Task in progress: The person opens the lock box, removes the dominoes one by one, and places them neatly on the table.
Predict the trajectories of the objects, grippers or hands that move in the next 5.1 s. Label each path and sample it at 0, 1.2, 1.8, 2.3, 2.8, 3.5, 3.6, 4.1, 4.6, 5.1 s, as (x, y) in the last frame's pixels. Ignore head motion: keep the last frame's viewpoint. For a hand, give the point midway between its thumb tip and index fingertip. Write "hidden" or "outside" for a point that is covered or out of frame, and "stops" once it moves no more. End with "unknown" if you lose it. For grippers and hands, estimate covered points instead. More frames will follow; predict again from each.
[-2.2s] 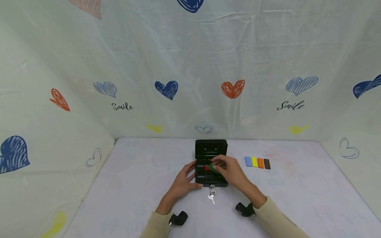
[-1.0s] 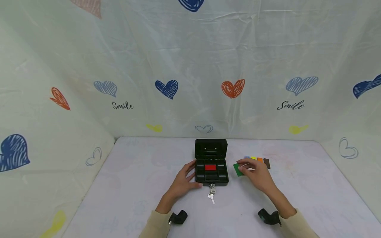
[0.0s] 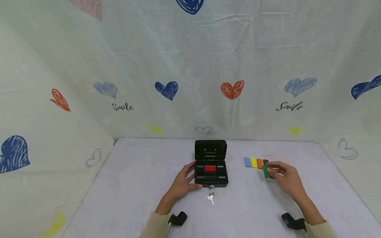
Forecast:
green domino: (267, 171) (275, 167) (272, 165) stops
right hand: (267, 170) (278, 165) (276, 164) (277, 163) (276, 164) (277, 163) (276, 163) (260, 166) (245, 169) (233, 168)

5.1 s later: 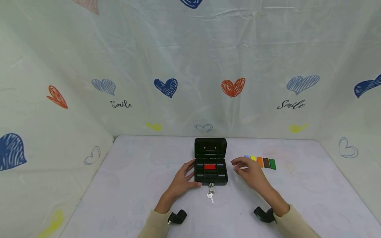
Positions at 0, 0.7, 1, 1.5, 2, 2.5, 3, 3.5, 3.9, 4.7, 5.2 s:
right hand: (233, 167) (219, 166) (215, 167) (211, 168) (209, 169) (208, 169) stops

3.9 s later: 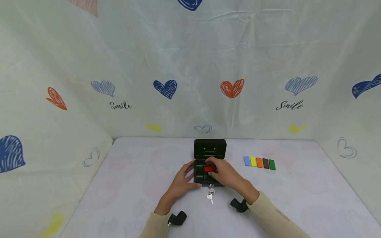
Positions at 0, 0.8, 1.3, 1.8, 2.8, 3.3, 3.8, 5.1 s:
red domino: (210, 169) (210, 170) (209, 170) (209, 170) (213, 168) (222, 168) (238, 170) (272, 172)
right hand: (205, 170) (204, 172) (205, 171) (206, 173) (209, 170) (221, 170) (237, 170) (272, 171)

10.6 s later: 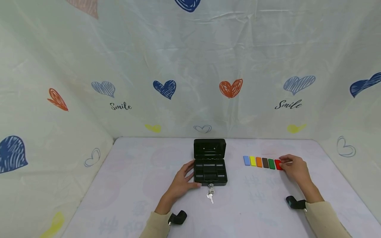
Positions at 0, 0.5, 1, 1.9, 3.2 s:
right hand: (282, 164) (284, 164) (287, 165) (294, 168) (299, 174)

